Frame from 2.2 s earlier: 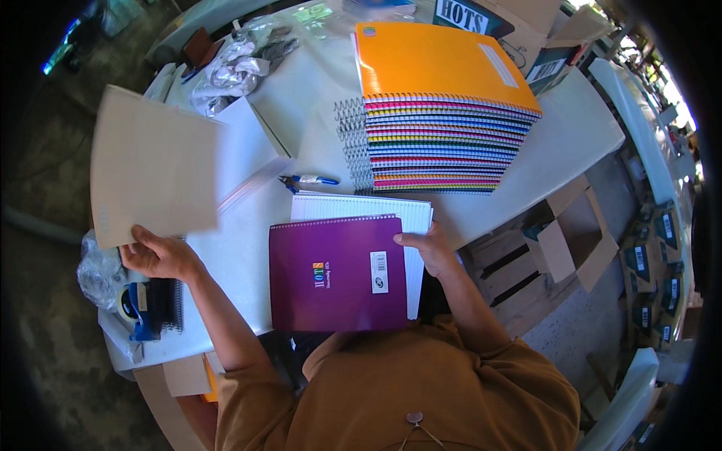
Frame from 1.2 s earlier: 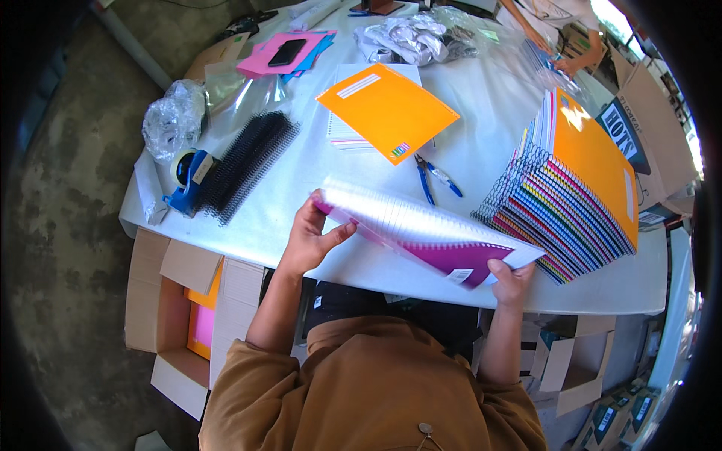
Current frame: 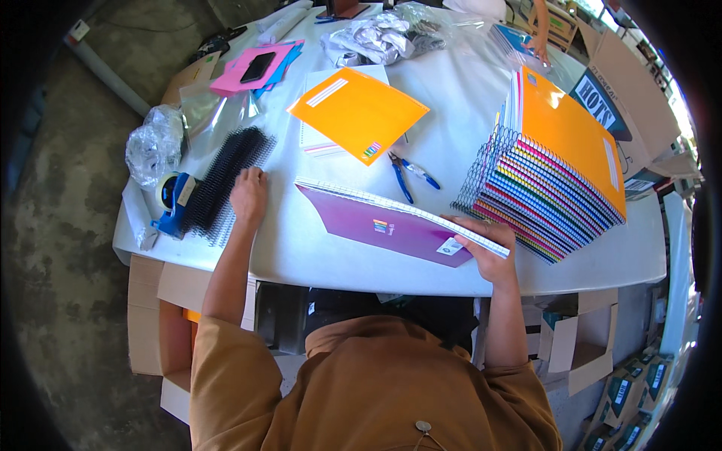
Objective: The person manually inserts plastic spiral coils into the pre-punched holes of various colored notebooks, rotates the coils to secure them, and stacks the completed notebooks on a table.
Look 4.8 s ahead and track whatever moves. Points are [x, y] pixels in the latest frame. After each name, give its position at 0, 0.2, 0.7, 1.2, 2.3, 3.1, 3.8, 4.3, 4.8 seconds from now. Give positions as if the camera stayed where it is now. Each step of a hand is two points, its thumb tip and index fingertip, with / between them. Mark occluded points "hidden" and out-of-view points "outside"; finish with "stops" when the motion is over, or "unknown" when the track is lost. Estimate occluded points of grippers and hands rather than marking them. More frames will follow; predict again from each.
purple notebook: [393, 223] [395, 220] [397, 213] [395, 225] [397, 225] [385, 241] [372, 263] [365, 256] [397, 268]
black spiral coil: [244, 192] [251, 199] [275, 182] [264, 182] [296, 178] [273, 177] [276, 209] [251, 199] [271, 213]
left hand: [269, 176]/[256, 174] [265, 174]/[255, 172] [290, 163]/[295, 177] [293, 178]/[289, 183] [304, 190]/[313, 161] [334, 247]/[290, 180] [341, 280]/[301, 212] [349, 273]/[299, 243] [365, 291]/[338, 233]
right hand: [457, 241]/[451, 219] [459, 236]/[454, 217] [462, 227]/[462, 207] [464, 243]/[460, 225] [460, 235]/[457, 219] [439, 265]/[436, 244] [417, 285]/[416, 263] [416, 286]/[415, 262] [426, 284]/[426, 260]

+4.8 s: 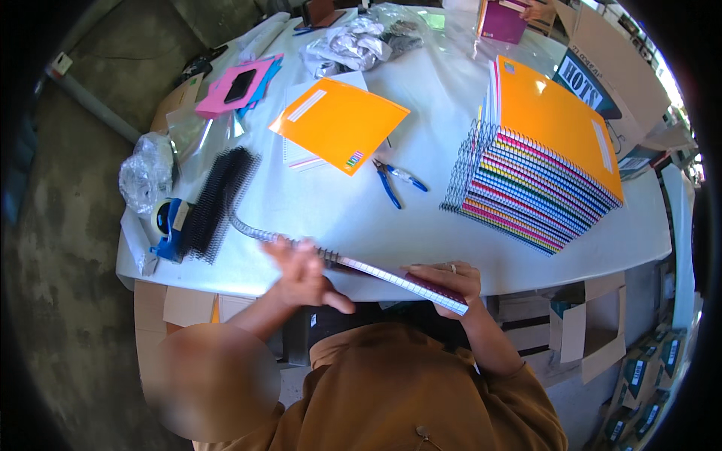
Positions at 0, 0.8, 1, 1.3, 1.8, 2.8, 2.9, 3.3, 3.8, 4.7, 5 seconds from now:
purple notebook: [384, 276] [381, 271] [354, 249] [361, 244] [367, 230] [404, 288] [415, 290] [557, 80] [571, 123] [555, 121] [555, 115]
black spiral coil: [257, 233] [286, 213] [300, 235] [316, 230] [344, 213] [422, 242] [427, 251] [678, 165] [570, 157] [549, 150] [546, 147]
left hand: [356, 300]/[321, 248] [375, 302]/[340, 236] [362, 307]/[333, 258] [400, 327]/[394, 290] [398, 324]/[404, 266] [441, 247]/[447, 236] [442, 257]/[448, 243] [451, 95]/[388, 48] [544, 134]/[543, 110] [490, 97]/[476, 108] [399, 106]/[385, 94]
right hand: [415, 289]/[411, 266] [406, 286]/[401, 264] [405, 289]/[398, 266] [405, 283]/[399, 260] [401, 275]/[401, 243] [414, 254]/[412, 229] [415, 263]/[412, 233] [643, 187]/[646, 159] [623, 184]/[626, 176] [613, 163]/[612, 173] [613, 217]/[613, 220]

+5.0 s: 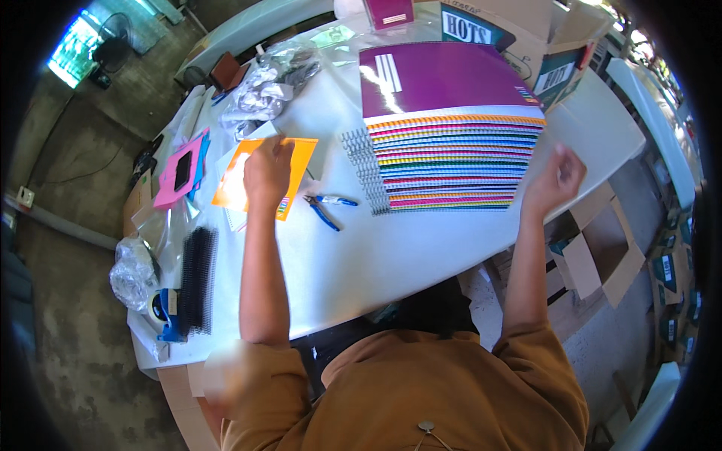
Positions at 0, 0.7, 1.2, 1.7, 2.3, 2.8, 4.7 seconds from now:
orange notebook cover: [262, 177] [230, 160] [237, 144] [163, 200] [237, 192] [235, 181] [233, 177]
lined pages with orange back cover: [236, 218] [236, 218] [236, 218] [236, 218] [236, 218] [226, 210] [218, 211]
left hand: [296, 144]/[283, 138] [219, 202]/[217, 192] [238, 215]/[234, 196] [241, 220]/[240, 214] [240, 220]/[239, 219] [236, 214]/[234, 206] [235, 214]/[230, 207]
right hand: [548, 143]/[551, 145] [394, 242]/[391, 237] [341, 259]/[351, 200] [252, 162]/[241, 150] [282, 205]/[265, 186] [263, 207]/[265, 187] [261, 201]/[269, 189]

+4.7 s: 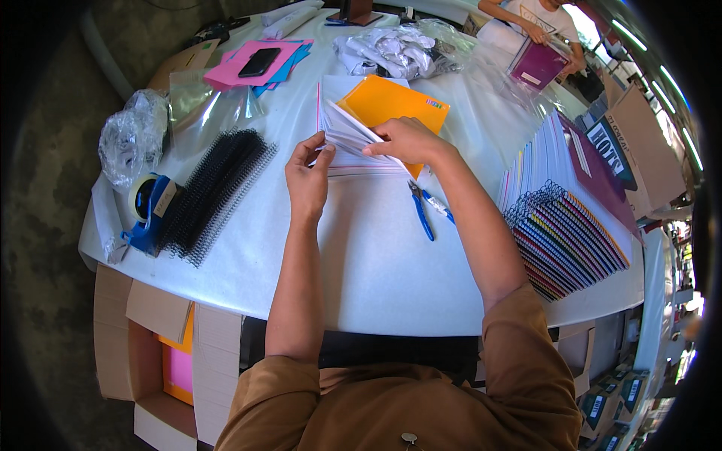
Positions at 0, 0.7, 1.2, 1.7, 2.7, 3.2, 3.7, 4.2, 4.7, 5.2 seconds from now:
orange notebook cover: [395, 110] [393, 109] [393, 109] [419, 108] [441, 49] hidden hidden hidden hidden [387, 99]
lined pages with orange back cover: [355, 133] [353, 133] [354, 126] [379, 112] [412, 70] [426, 69] [423, 70] [425, 75] [421, 77] [371, 123]
purple notebook: hidden hidden [359, 132] [359, 132] [359, 132] [377, 118] [376, 117] [379, 125] [377, 121] [360, 182]
left hand: [331, 146]/[323, 134] [329, 146]/[323, 135] [329, 144]/[322, 140] [356, 164]/[349, 141] [354, 162]/[348, 149] [347, 151]/[345, 144] [347, 155]/[343, 144] [350, 158]/[348, 146] [350, 150]/[350, 147] [296, 223]/[308, 216]
right hand: [368, 154]/[376, 146] [371, 155]/[369, 140] [374, 152]/[372, 142] [384, 128]/[388, 132] [430, 77]/[430, 78] [449, 78]/[450, 75] [447, 80]/[450, 76] [447, 84]/[449, 80] [444, 85]/[444, 81] [384, 132]/[371, 121]

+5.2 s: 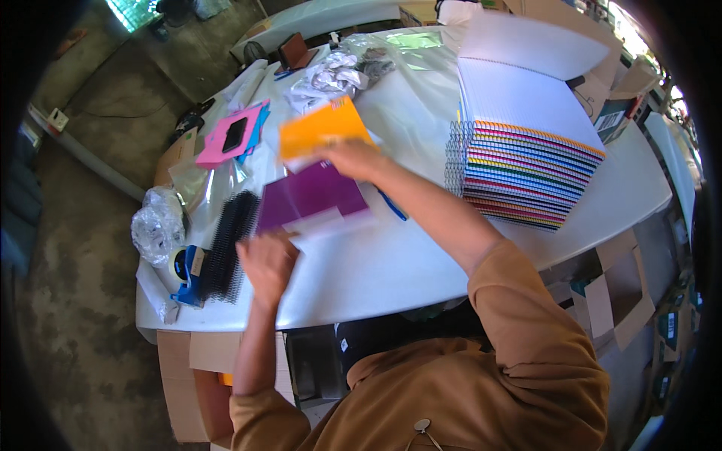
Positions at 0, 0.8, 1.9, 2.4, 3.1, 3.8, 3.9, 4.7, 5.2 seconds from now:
orange notebook cover: [324, 127] [322, 166] stops
lined pages with orange back cover: [316, 152] [298, 211] stops
purple notebook: [311, 198] [355, 254] [389, 252] [395, 239] [394, 238] [393, 240] [395, 241] [393, 247] [394, 241]
black spiral coil: hidden hidden [247, 240] [260, 263] [264, 256] [257, 269] [253, 249] [238, 284] [250, 258]
left hand: [284, 245]/[287, 236] [317, 295]/[298, 286] [250, 241]/[235, 236] [249, 221]/[257, 217] [280, 232]/[287, 255] [278, 219]/[276, 237] [290, 236]/[280, 232] [284, 229]/[300, 231] [297, 232]/[297, 210]
right hand: [331, 153]/[320, 150] [378, 291]/[361, 264] [441, 246]/[435, 230] [453, 232]/[450, 217] [453, 228]/[455, 213] [459, 238]/[457, 228] [458, 237]/[457, 227] [456, 236]/[457, 226] [452, 242]/[449, 229]

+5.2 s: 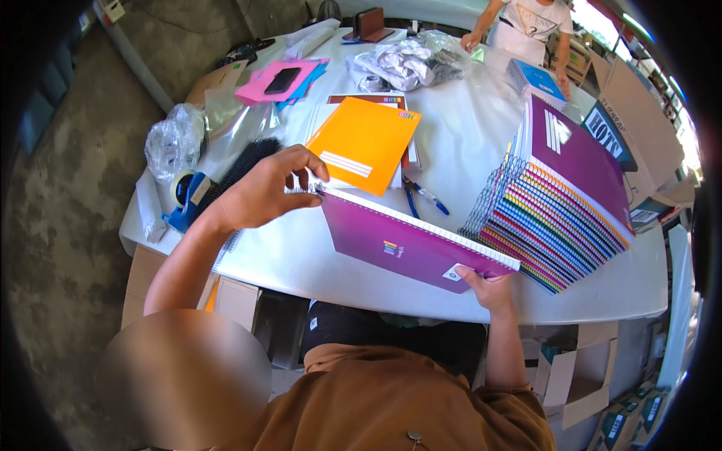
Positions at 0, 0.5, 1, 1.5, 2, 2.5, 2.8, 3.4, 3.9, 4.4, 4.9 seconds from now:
purple notebook: [406, 242] [399, 245] [403, 253] [395, 265] [392, 283] [403, 285] [400, 281] [409, 263] [409, 263] [419, 262] [411, 256]
black spiral coil: [259, 205] [300, 193] [314, 197] [281, 181] [294, 220] [285, 208] [291, 210] [358, 186] [346, 198] [363, 185] [372, 210]
left hand: [318, 197]/[325, 175] [319, 203]/[319, 189] [321, 217]/[328, 177] [357, 263]/[310, 196] [363, 287]/[317, 230] [352, 293]/[326, 237] [371, 305]/[351, 247] [414, 201]/[379, 156] [400, 312]/[395, 250] [437, 229]/[411, 214] [409, 324]/[426, 291]
right hand: [460, 266]/[462, 252] [456, 271]/[449, 254] [455, 275]/[449, 261] [445, 294]/[444, 277] [442, 309]/[442, 292] [441, 305]/[442, 285] [437, 307]/[439, 285] [449, 286]/[451, 263] [445, 301]/[452, 278] [455, 287]/[458, 261] [445, 300]/[451, 265]

